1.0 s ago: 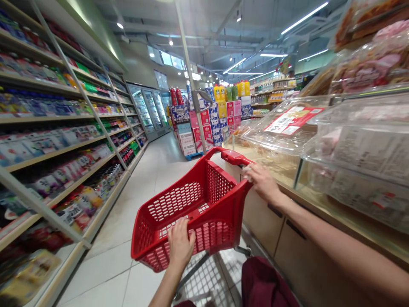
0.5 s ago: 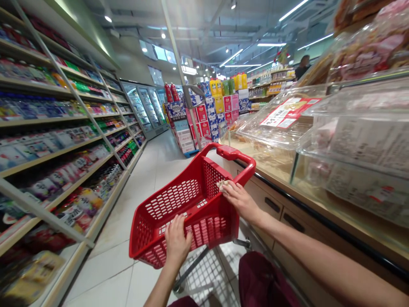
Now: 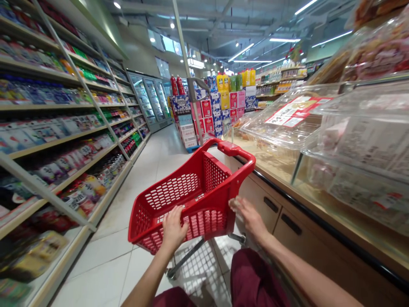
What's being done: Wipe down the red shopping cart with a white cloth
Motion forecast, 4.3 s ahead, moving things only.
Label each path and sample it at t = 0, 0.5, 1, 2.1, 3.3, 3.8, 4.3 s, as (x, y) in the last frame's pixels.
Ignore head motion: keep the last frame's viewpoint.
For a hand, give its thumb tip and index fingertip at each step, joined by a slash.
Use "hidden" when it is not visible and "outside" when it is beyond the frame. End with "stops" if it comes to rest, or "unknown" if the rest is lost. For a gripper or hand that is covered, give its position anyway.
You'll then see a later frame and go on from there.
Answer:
white cloth: (234, 204) (245, 176) (247, 165) (250, 176) (206, 196) (226, 176) hidden
right hand: (245, 206)/(236, 196) (248, 196)/(241, 184) (250, 188)/(244, 175) (252, 190)/(247, 178) (204, 202)/(201, 196) (231, 176)/(226, 180) unknown

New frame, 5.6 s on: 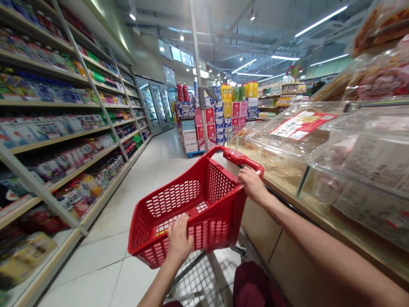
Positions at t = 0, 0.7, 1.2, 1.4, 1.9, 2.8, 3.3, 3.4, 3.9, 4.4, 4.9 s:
red shopping cart: (194, 211) (194, 209) (195, 210) (196, 209) (196, 208) (194, 210) (196, 208) (195, 209) (197, 208) (198, 206) (197, 202)
white cloth: (242, 177) (256, 165) (225, 188) (234, 179) (207, 197) (148, 238) (132, 245) (157, 232) (161, 233) (143, 254) (163, 244)
left hand: (186, 233)/(189, 217) (185, 233)/(189, 216) (187, 233)/(189, 217) (186, 234)/(189, 217) (218, 207)/(218, 195) (151, 245)/(158, 230) (134, 254)/(141, 236) (148, 247)/(156, 230) (152, 245)/(159, 230) (132, 269)/(143, 251) (160, 255)/(171, 242)
right hand: (242, 179)/(237, 180) (249, 172)/(243, 171) (233, 188)/(226, 185) (233, 186)/(227, 182) (202, 200)/(204, 187) (215, 204)/(216, 196) (215, 205)/(217, 201) (214, 206)/(217, 201) (218, 201)/(219, 202) (218, 196)/(219, 194) (202, 217)/(202, 210)

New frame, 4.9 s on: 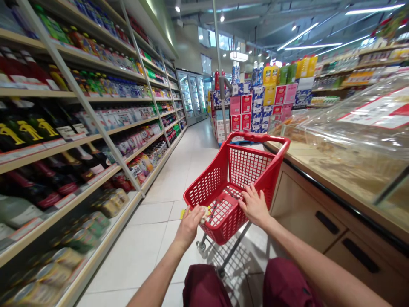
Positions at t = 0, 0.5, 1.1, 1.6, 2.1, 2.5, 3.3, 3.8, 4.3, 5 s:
red shopping cart: (234, 188) (235, 187) (237, 192) (237, 190) (235, 187) (237, 185) (238, 178) (234, 178) (231, 179) (234, 180)
white cloth: (205, 215) (208, 214) (229, 233) (211, 216) (217, 214) (217, 213) (243, 203) (246, 203) (267, 196) (275, 194)
left hand: (202, 223)/(212, 215) (200, 221)/(209, 213) (213, 238)/(223, 229) (210, 232)/(221, 223) (216, 225)/(225, 214) (213, 222)/(222, 211) (223, 217)/(233, 207) (222, 221)/(232, 209) stops
right hand: (239, 201)/(238, 196) (243, 204)/(240, 199) (251, 210)/(249, 205) (257, 201)/(254, 192) (258, 194)/(255, 185) (262, 191)/(259, 183) (252, 212)/(243, 204) (251, 212)/(243, 204) (258, 207)/(251, 197) (263, 205)/(256, 196)

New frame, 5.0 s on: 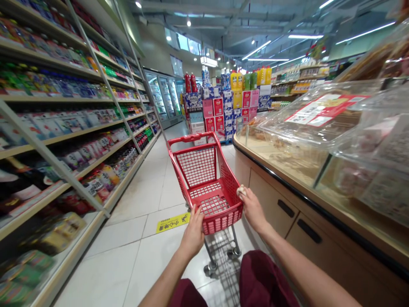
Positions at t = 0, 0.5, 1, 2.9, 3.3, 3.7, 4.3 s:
red shopping cart: (205, 183) (206, 182) (202, 185) (191, 201) (197, 200) (200, 196) (198, 205)
white cloth: (242, 192) (235, 197) (243, 204) (233, 192) (208, 195) (167, 194) (76, 101)
left hand: (196, 232)/(205, 216) (215, 217)/(213, 215) (209, 206)/(208, 194) (185, 217)/(183, 198) (177, 219)/(179, 201) (156, 213)/(155, 195) (146, 223)/(154, 198)
right hand: (232, 205)/(226, 197) (240, 205)/(232, 198) (249, 214)/(239, 203) (240, 198)/(232, 190) (222, 207)/(210, 195) (168, 209)/(159, 198) (110, 142)/(73, 131)

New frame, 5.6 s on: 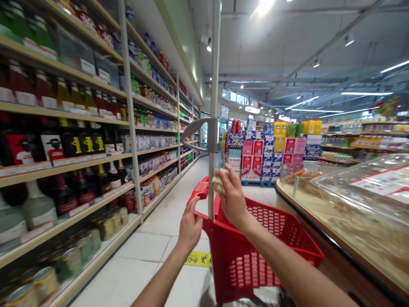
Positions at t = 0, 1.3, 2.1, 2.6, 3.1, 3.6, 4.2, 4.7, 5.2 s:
red shopping cart: (251, 239) (243, 237) (251, 237) (254, 236) (251, 236) (249, 228) (247, 229) (245, 227) (247, 230)
white cloth: (218, 181) (209, 170) (215, 223) (237, 238) (261, 263) (289, 257) (303, 283) (316, 257) (291, 270)
left hand: (200, 223)/(205, 205) (192, 232)/(204, 212) (192, 232)/(204, 212) (209, 244)/(219, 225) (228, 252)/(234, 230) (251, 263)/(256, 243) (266, 270)/(274, 251) (268, 269)/(275, 250) (258, 273)/(264, 252)
right hand: (218, 184)/(216, 170) (214, 191)/(204, 183) (217, 244)/(207, 233) (236, 255)/(228, 243) (254, 269)/(245, 258) (289, 274)/(278, 258) (308, 285)/(293, 266) (322, 277)/(309, 256) (291, 275)/(279, 261)

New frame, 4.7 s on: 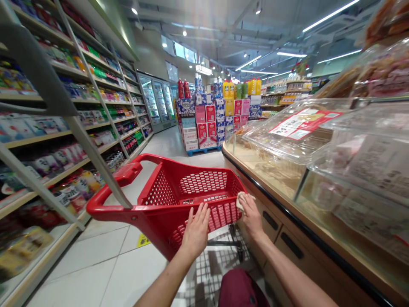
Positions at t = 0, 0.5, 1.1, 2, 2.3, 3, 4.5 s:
white cloth: (243, 201) (224, 221) (201, 206) (156, 233) (145, 247) (175, 209) (218, 203)
left hand: (204, 229)/(211, 211) (194, 237)/(200, 217) (176, 241)/(181, 220) (129, 263)/(135, 235) (115, 267)/(118, 237) (156, 230)/(160, 207) (187, 230)/(187, 208)
right hand: (245, 214)/(237, 203) (223, 224)/(214, 218) (204, 222)/(195, 216) (153, 241)/(143, 238) (141, 251)/(128, 251) (183, 212)/(172, 203) (226, 208)/(216, 198)

